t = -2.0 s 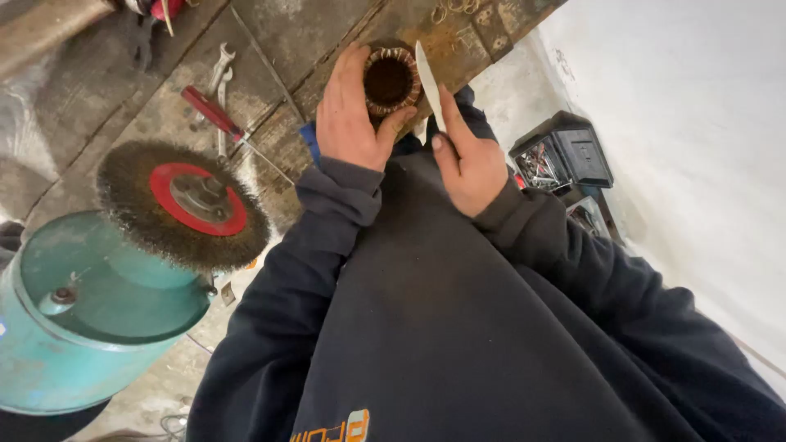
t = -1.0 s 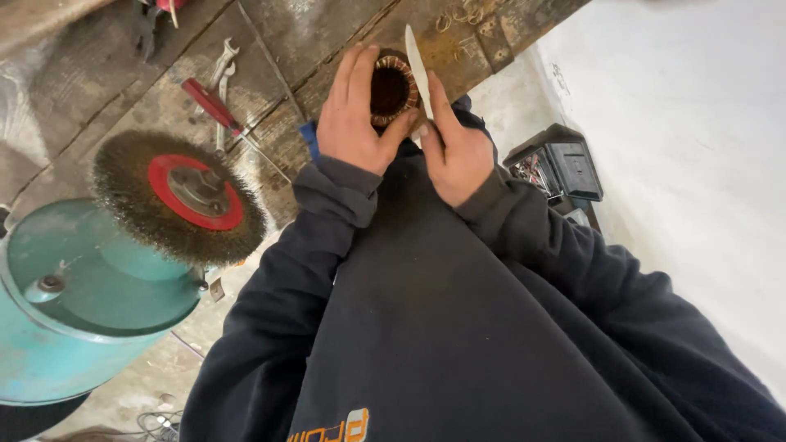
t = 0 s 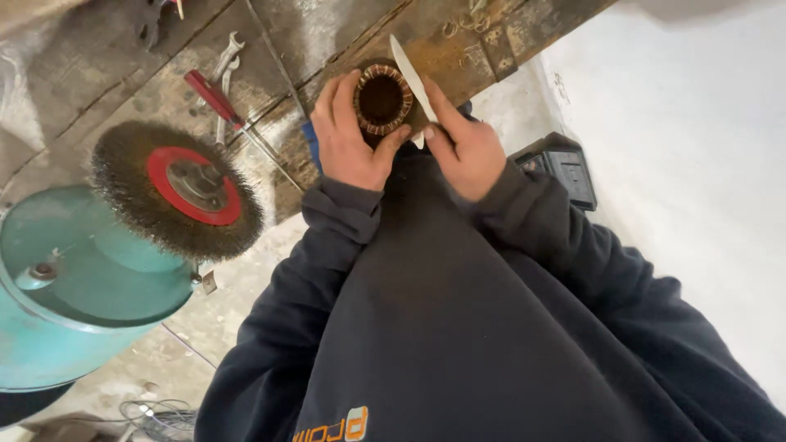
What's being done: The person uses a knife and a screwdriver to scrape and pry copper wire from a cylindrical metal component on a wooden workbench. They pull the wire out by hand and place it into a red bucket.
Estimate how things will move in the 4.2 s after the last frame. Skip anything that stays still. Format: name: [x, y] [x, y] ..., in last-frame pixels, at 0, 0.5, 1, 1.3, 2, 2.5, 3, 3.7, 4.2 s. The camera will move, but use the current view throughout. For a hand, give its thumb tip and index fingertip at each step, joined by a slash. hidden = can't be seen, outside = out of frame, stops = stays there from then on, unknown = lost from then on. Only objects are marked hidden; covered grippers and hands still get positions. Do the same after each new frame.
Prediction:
cylindrical metal stator with copper windings: [382, 97] [379, 100] [354, 93] [364, 111] [364, 107] [369, 110] stops
knife with dark handle: [418, 90] [409, 87] [393, 94] [395, 104] [397, 99] [411, 95] [401, 106] [401, 103] [396, 88]
left hand: [403, 128]/[352, 74] [399, 131]/[351, 71] [388, 113]/[318, 81] [386, 149]/[329, 76] [390, 139]/[330, 72] [393, 139]/[331, 80] [397, 141]/[334, 78] stops
right hand: [430, 132]/[432, 76] [419, 130]/[422, 73] [408, 138]/[407, 81] [411, 143]/[404, 87] [412, 140]/[410, 85] [418, 135]/[423, 84] [415, 147]/[414, 97] [415, 142]/[412, 92] [409, 131]/[411, 77]

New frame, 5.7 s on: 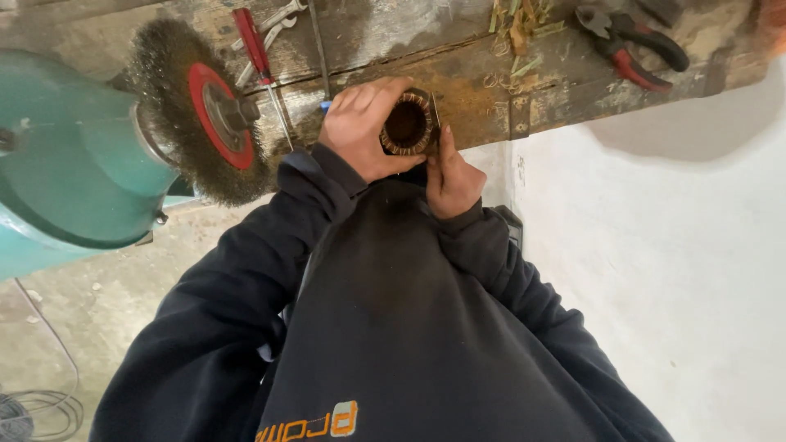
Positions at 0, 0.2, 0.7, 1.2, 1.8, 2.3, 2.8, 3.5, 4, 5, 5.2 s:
cylindrical metal stator with copper windings: [408, 123] [408, 123] [408, 123] [407, 119] [401, 131] [400, 128] [404, 129] [405, 132] [401, 133] [428, 132] [427, 136]
knife with dark handle: [437, 123] [437, 122] [434, 113] [442, 135] [430, 139] [430, 135] [431, 129] [433, 131] [434, 142] [452, 156] [453, 149]
left hand: [419, 152]/[405, 81] [419, 153]/[407, 80] [418, 152]/[407, 81] [418, 160]/[407, 74] [417, 160]/[398, 95] [418, 160]/[396, 92] [420, 159]/[397, 92] [421, 163]/[400, 95] [418, 172]/[397, 95] [425, 168]/[436, 129] [428, 167]/[435, 129]
right hand: [433, 156]/[448, 124] [433, 157]/[448, 124] [438, 158]/[447, 116] [441, 175]/[454, 139] [433, 176]/[443, 137] [433, 175]/[444, 133] [432, 167]/[445, 125] [438, 172]/[446, 131] [438, 177]/[445, 136] [464, 190]/[459, 160] [462, 183]/[462, 146]

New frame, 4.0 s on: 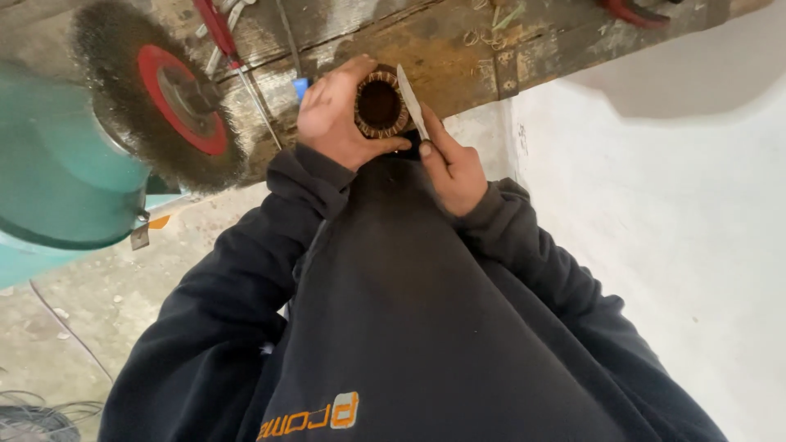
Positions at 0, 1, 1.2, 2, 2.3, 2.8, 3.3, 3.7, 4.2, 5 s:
cylindrical metal stator with copper windings: [381, 103] [410, 99] [411, 103] [405, 108] [404, 112] [399, 114] [398, 112] [395, 111] [383, 105] [369, 99]
knife with dark handle: [414, 109] [441, 122] [440, 114] [432, 109] [433, 117] [426, 118] [426, 116] [424, 112] [411, 93] [391, 76]
left hand: [404, 143]/[370, 61] [412, 138]/[419, 95] [415, 137]/[418, 95] [426, 132]/[403, 63] [424, 151]/[403, 64] [415, 146]/[394, 70] [416, 142]/[386, 71] [414, 142]/[384, 68] [407, 135]/[370, 59] [393, 120]/[348, 63]
right hand: [423, 147]/[425, 102] [456, 157]/[449, 126] [452, 150]/[450, 110] [442, 153]/[447, 106] [442, 159]/[447, 112] [435, 160]/[441, 116] [433, 167]/[440, 121] [433, 163]/[434, 113] [419, 150]/[418, 92] [396, 127]/[402, 68]

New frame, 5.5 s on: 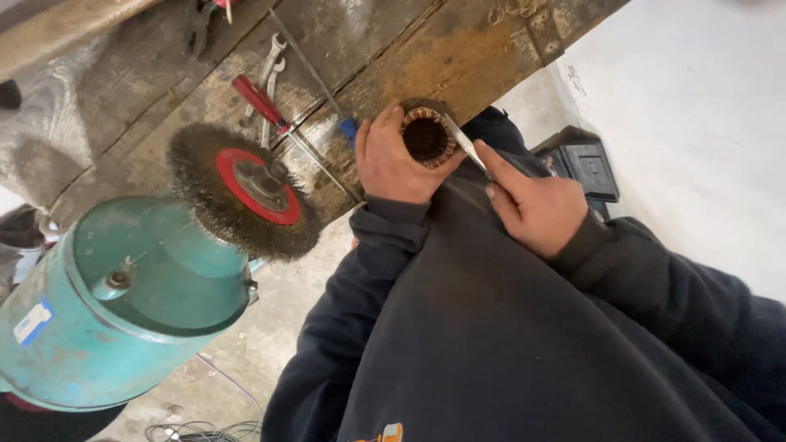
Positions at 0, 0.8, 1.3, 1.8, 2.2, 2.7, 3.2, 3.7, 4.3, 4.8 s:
cylindrical metal stator with copper windings: [426, 135] [438, 137] [435, 133] [444, 136] [450, 135] [449, 133] [444, 133] [443, 133] [459, 122] [459, 120]
knife with dark handle: [469, 150] [471, 130] [467, 123] [476, 119] [481, 115] [481, 126] [475, 116] [476, 120] [510, 115] [493, 127]
left hand: [459, 149]/[400, 106] [465, 164]/[415, 97] [466, 158]/[412, 94] [466, 175]/[423, 94] [471, 156]/[432, 89] [468, 157]/[431, 92] [465, 155]/[427, 91] [465, 161]/[426, 95] [470, 153]/[485, 103] [470, 154]/[471, 113]
right hand: [493, 192]/[483, 140] [493, 168]/[485, 124] [492, 162]/[479, 115] [495, 159]/[488, 116] [494, 157]/[493, 107] [494, 169]/[493, 120] [488, 157]/[489, 106] [490, 163]/[487, 115] [520, 149]/[513, 115] [518, 161]/[506, 119]

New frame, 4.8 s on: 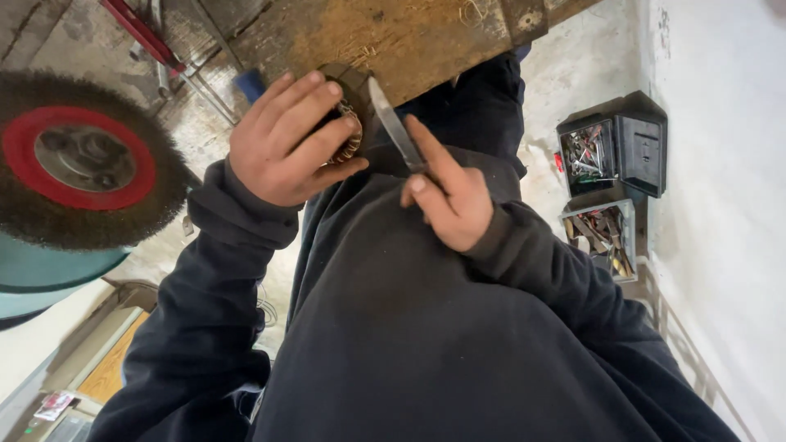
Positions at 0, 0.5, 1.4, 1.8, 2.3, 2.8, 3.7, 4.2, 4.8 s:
cylindrical metal stator with copper windings: [340, 120] [335, 134] [315, 139] [312, 145] [321, 123] [320, 133] [306, 139] stops
knife with dark handle: [395, 129] [377, 142] [360, 126] [367, 138] [387, 148] [345, 119] [309, 114] [347, 126] [360, 123]
left hand: [359, 161]/[348, 118] [365, 166]/[325, 100] [341, 164]/[297, 83] [331, 176]/[294, 90] [345, 177]/[347, 141] [370, 170]/[280, 68] [363, 147]/[219, 75] [364, 171]/[235, 80] [352, 174]/[248, 86]
right hand: [418, 179]/[416, 120] [393, 191]/[392, 134] [358, 183]/[374, 122] [370, 185]/[379, 132] [394, 184]/[392, 149] [383, 162]/[359, 111] [350, 160]/[315, 104] [391, 155]/[352, 113] [396, 163]/[374, 111]

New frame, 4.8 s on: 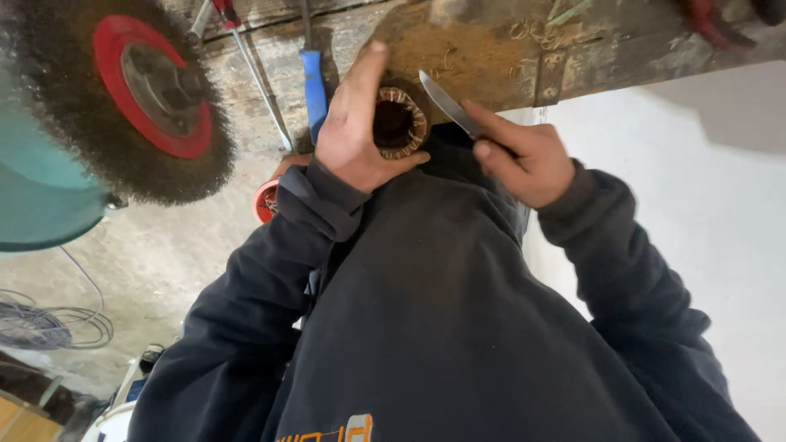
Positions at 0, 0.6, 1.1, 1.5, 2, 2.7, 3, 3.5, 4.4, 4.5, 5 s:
cylindrical metal stator with copper windings: [398, 120] [396, 127] [387, 90] [381, 96] [383, 94] [378, 101] [379, 101] [383, 105] [378, 122] [378, 123] [365, 116]
knife with dark handle: [452, 109] [439, 124] [453, 119] [445, 124] [418, 104] [424, 97] [469, 90] [421, 92] outside outside outside
left hand: [420, 157]/[378, 51] [412, 162]/[405, 82] [418, 127]/[351, 66] [415, 127]/[351, 68] [417, 120]/[345, 76] [414, 132]/[342, 73] [403, 143]/[356, 59] [403, 152]/[355, 57] [370, 165]/[368, 77] [383, 166]/[373, 81] [320, 107]/[301, 86]
right hand: [480, 147]/[469, 101] [476, 154]/[458, 115] [496, 148]/[464, 111] [487, 148]/[454, 120] [454, 140]/[426, 105] [456, 125]/[432, 92] [508, 129]/[486, 84] [450, 135]/[434, 89] [424, 19]/outside [420, 3]/outside outside

